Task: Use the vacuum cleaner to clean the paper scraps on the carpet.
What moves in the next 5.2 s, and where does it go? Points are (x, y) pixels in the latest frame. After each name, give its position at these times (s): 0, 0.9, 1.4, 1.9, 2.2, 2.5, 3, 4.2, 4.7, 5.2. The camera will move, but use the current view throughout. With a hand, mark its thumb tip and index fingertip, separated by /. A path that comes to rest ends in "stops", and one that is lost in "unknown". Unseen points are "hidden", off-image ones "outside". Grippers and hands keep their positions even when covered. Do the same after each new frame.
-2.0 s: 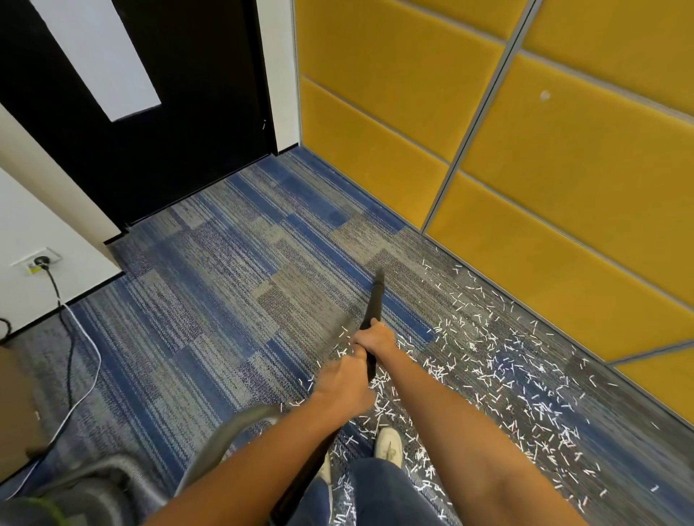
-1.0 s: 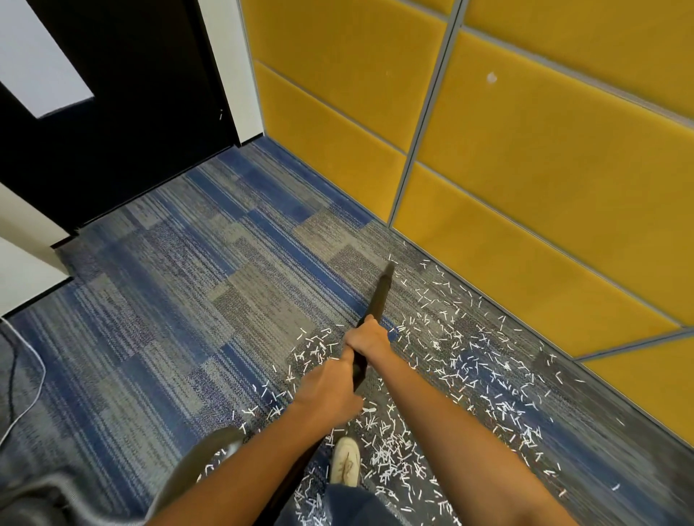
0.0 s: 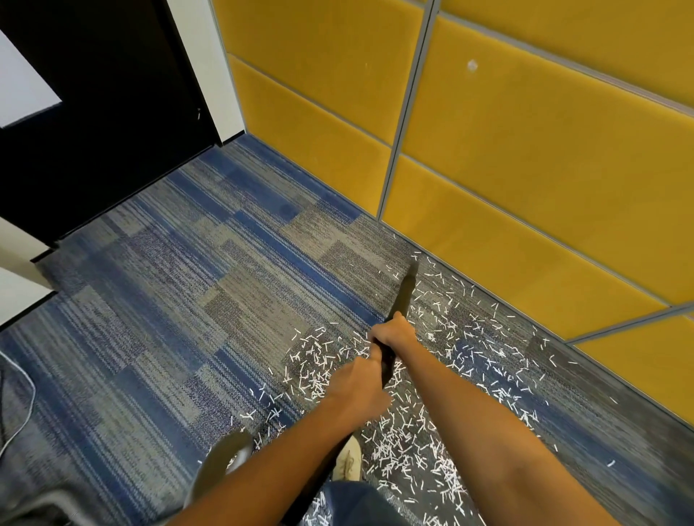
black vacuum wand with hose: (388, 356) (393, 309) (422, 340) (422, 356) (392, 345) (396, 355) (390, 360) (506, 401) (462, 372) (407, 354)
left hand: (378, 386)/(377, 341) (390, 335)/(385, 293) (416, 370)/(414, 328) (415, 389)/(414, 348) (384, 378)/(385, 331) (385, 390)/(389, 350) (379, 393)/(382, 342) (506, 438)/(503, 399) (461, 408)/(459, 367) (405, 387)/(406, 322)
right hand: (371, 340)/(391, 323) (372, 302)/(387, 283) (403, 329)/(423, 312) (404, 342)/(424, 330) (375, 333)/(395, 319) (387, 342)/(411, 329) (376, 343)/(396, 332) (488, 381)/(509, 373) (443, 355)/(460, 342) (388, 333)/(401, 322)

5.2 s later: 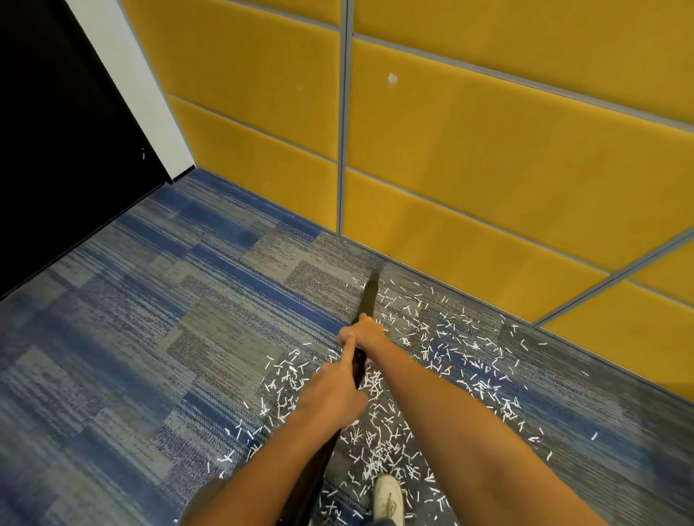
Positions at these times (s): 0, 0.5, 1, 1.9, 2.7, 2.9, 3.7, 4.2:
black vacuum wand with hose: (359, 357) (313, 368) (394, 392) (430, 385) (414, 391) (423, 396) (498, 428) (538, 414)
left hand: (355, 390)/(349, 324) (305, 403)/(297, 351) (380, 430)/(381, 377) (428, 422)/(425, 367) (409, 431)/(413, 374) (415, 436)/(417, 385) (497, 462)/(500, 411) (543, 446)/(540, 400)
right hand: (341, 340)/(355, 327) (298, 352)/(317, 335) (374, 372)/(395, 364) (406, 363)/(423, 351) (395, 370)/(413, 355) (406, 372)/(426, 360) (480, 398)/(499, 396) (514, 390)/(528, 387)

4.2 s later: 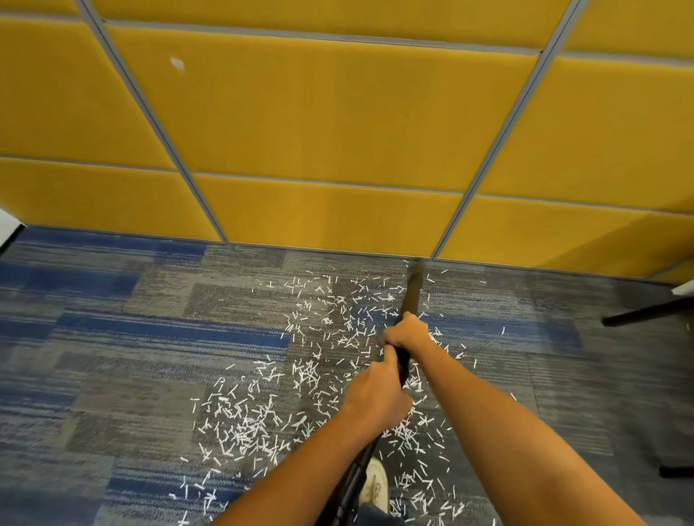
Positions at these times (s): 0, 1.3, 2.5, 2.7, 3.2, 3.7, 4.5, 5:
black vacuum wand with hose: (402, 357) (429, 366) (413, 364) (406, 369) (405, 396) (351, 396) (344, 422) (285, 415)
left hand: (396, 391)/(391, 347) (423, 400)/(420, 345) (406, 403)/(405, 344) (401, 415)/(398, 352) (390, 448)/(394, 388) (332, 449)/(335, 380) (310, 480)/(325, 416) (251, 477)/(262, 405)
right hand: (386, 340)/(400, 331) (406, 351)/(422, 339) (390, 351)/(408, 326) (387, 358)/(402, 332) (391, 378)/(411, 357) (335, 378)/(356, 354) (331, 401)/(358, 378) (272, 393)/(301, 364)

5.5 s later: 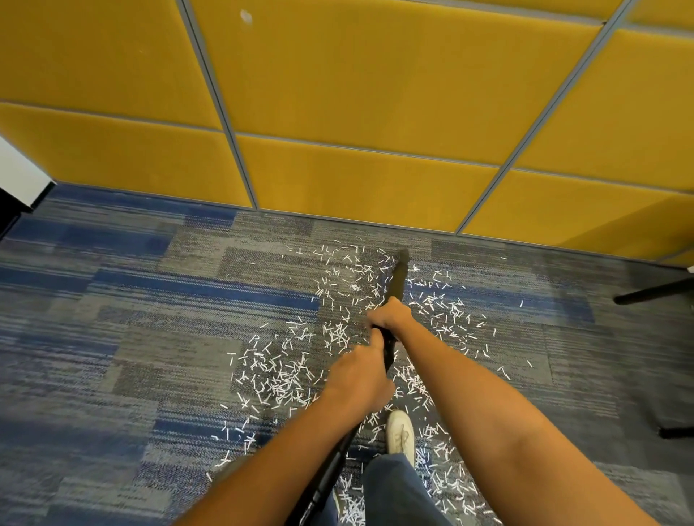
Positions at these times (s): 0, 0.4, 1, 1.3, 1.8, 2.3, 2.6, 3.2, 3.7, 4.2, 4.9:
black vacuum wand with hose: (388, 339) (350, 337) (352, 345) (358, 343) (344, 325) (376, 334) (333, 353) (240, 378) (266, 372) (295, 373) (253, 377)
left hand: (376, 376)/(377, 323) (340, 374)/(335, 318) (344, 384)/(336, 328) (346, 382)/(343, 329) (345, 358)/(332, 309) (375, 372)/(366, 323) (325, 398)/(317, 342) (230, 427)/(213, 365) (255, 422)/(243, 362) (299, 425)/(280, 386) (249, 410)/(226, 360)
right hand: (372, 327)/(387, 314) (328, 325)/(347, 307) (332, 330)/(349, 315) (342, 329)/(357, 320) (324, 320)/(334, 309) (357, 327)/(373, 312) (314, 345)/(332, 330) (222, 366)/(239, 345) (252, 356)/(280, 325) (274, 366)/(298, 323) (234, 374)/(246, 345)

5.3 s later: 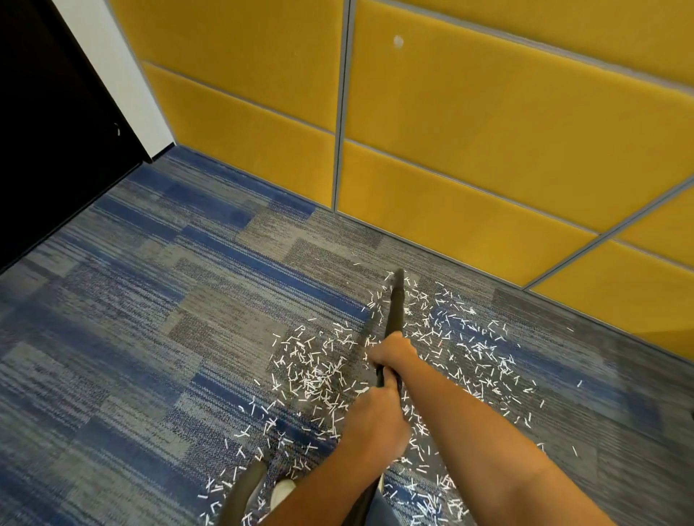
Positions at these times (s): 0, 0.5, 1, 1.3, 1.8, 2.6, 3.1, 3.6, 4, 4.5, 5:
black vacuum wand with hose: (390, 372) (355, 364) (336, 353) (336, 352) (314, 382) (395, 414) (410, 392) (415, 397) (457, 414) (480, 414) (466, 391)
left hand: (394, 412)/(385, 357) (364, 392)/(347, 341) (339, 378)/(328, 334) (338, 376)/(329, 331) (320, 418)/(305, 363) (398, 457)/(391, 394) (425, 431)/(411, 375) (429, 435)/(417, 378) (461, 450)/(463, 394) (488, 449)/(491, 393) (476, 424)/(475, 373)
right hand: (371, 362)/(396, 341) (339, 350)/(359, 329) (324, 341)/(336, 327) (323, 336)/(337, 324) (301, 366)/(318, 353) (379, 392)/(394, 380) (391, 370)/(404, 356) (395, 373)/(406, 361) (442, 388)/(452, 383) (465, 388)/(475, 385) (447, 368)/(458, 359)

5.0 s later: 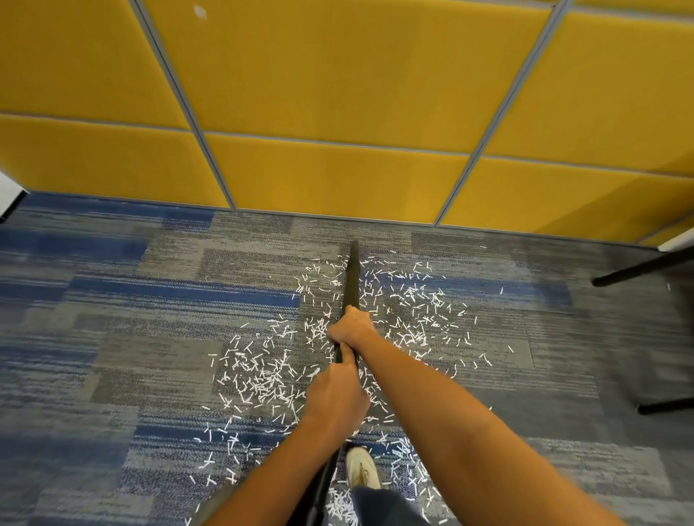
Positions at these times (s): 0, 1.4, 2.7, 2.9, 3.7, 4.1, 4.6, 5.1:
black vacuum wand with hose: (347, 349) (376, 372) (378, 394) (398, 394) (351, 372) (274, 366) (260, 375) (303, 385)
left hand: (349, 379)/(342, 331) (373, 407)/(377, 351) (365, 439)/(377, 383) (383, 438)/(398, 381) (337, 412)/(339, 353) (258, 406)/(252, 349) (246, 417)/(240, 358) (279, 431)/(284, 367)
right hand: (332, 333)/(345, 319) (364, 350)/(374, 345) (364, 370)/(376, 367) (387, 373)/(394, 374) (332, 355)/(341, 358) (257, 354)/(271, 350) (245, 358)/(268, 348) (295, 373)/(306, 372)

